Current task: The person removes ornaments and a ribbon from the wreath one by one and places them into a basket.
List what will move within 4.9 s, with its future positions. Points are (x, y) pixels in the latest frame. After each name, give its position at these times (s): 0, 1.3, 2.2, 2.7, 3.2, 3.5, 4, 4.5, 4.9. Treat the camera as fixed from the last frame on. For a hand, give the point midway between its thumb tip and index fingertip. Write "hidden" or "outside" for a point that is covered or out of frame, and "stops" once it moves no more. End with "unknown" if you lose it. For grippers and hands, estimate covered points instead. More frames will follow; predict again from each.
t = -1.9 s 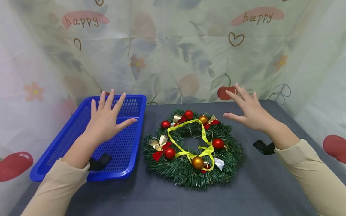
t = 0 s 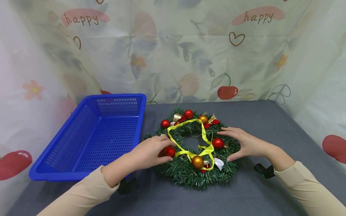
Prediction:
red ball ornament: (170, 152) (169, 152) (167, 147) (164, 141) (160, 134) (157, 131) (146, 122) (136, 116) (127, 112)
left hand: (174, 151) (173, 152) (171, 146) (168, 141) (164, 133) (161, 130) (150, 122) (139, 115) (130, 111)

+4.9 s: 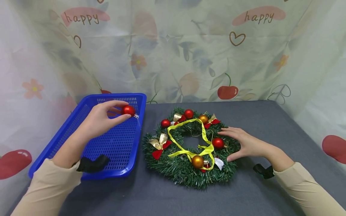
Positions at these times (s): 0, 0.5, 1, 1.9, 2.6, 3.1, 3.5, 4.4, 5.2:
red ball ornament: (128, 112) (119, 111) (117, 112) (116, 122) (117, 127) (91, 145) stops
left hand: (131, 111) (122, 109) (120, 111) (120, 120) (121, 127) (121, 126) (122, 124) (163, 138) (194, 160)

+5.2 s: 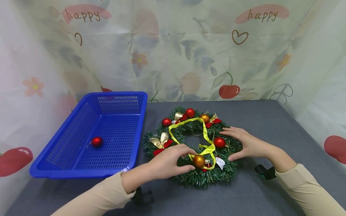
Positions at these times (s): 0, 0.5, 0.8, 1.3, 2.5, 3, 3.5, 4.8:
gold ball ornament: (199, 161) (199, 161) (199, 161) (198, 161) (186, 156) (179, 149) (171, 143) (138, 114)
left hand: (195, 159) (200, 159) (200, 159) (198, 160) (188, 155) (181, 149) (174, 142) (140, 114)

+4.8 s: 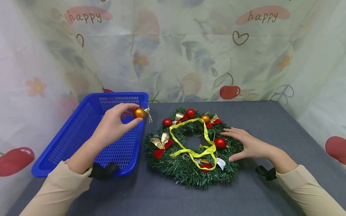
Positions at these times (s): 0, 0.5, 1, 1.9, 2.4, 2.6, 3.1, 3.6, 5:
gold ball ornament: (139, 114) (127, 110) (121, 110) (117, 114) (118, 116) (128, 133) stops
left hand: (141, 114) (130, 109) (124, 110) (122, 113) (122, 115) (123, 116) (126, 115) (145, 113) (172, 117)

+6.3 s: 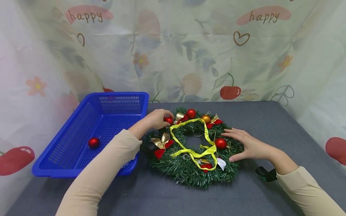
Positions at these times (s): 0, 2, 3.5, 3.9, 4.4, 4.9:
red ball ornament: (169, 121) (162, 119) (137, 117) (134, 117) (127, 117) (121, 117)
left hand: (172, 121) (165, 119) (141, 116) (137, 116) (132, 117) (126, 116)

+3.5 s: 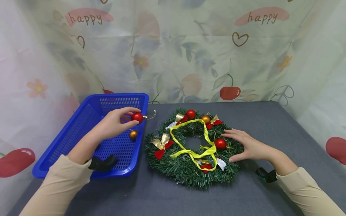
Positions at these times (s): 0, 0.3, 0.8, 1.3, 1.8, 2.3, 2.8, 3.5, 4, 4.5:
red ball ornament: (137, 118) (134, 118) (127, 118) (121, 119) (117, 118) (113, 118) (113, 121) (122, 134) stops
left hand: (141, 117) (137, 117) (132, 118) (126, 117) (122, 117) (119, 117) (118, 120) (121, 119) (142, 119) (180, 135)

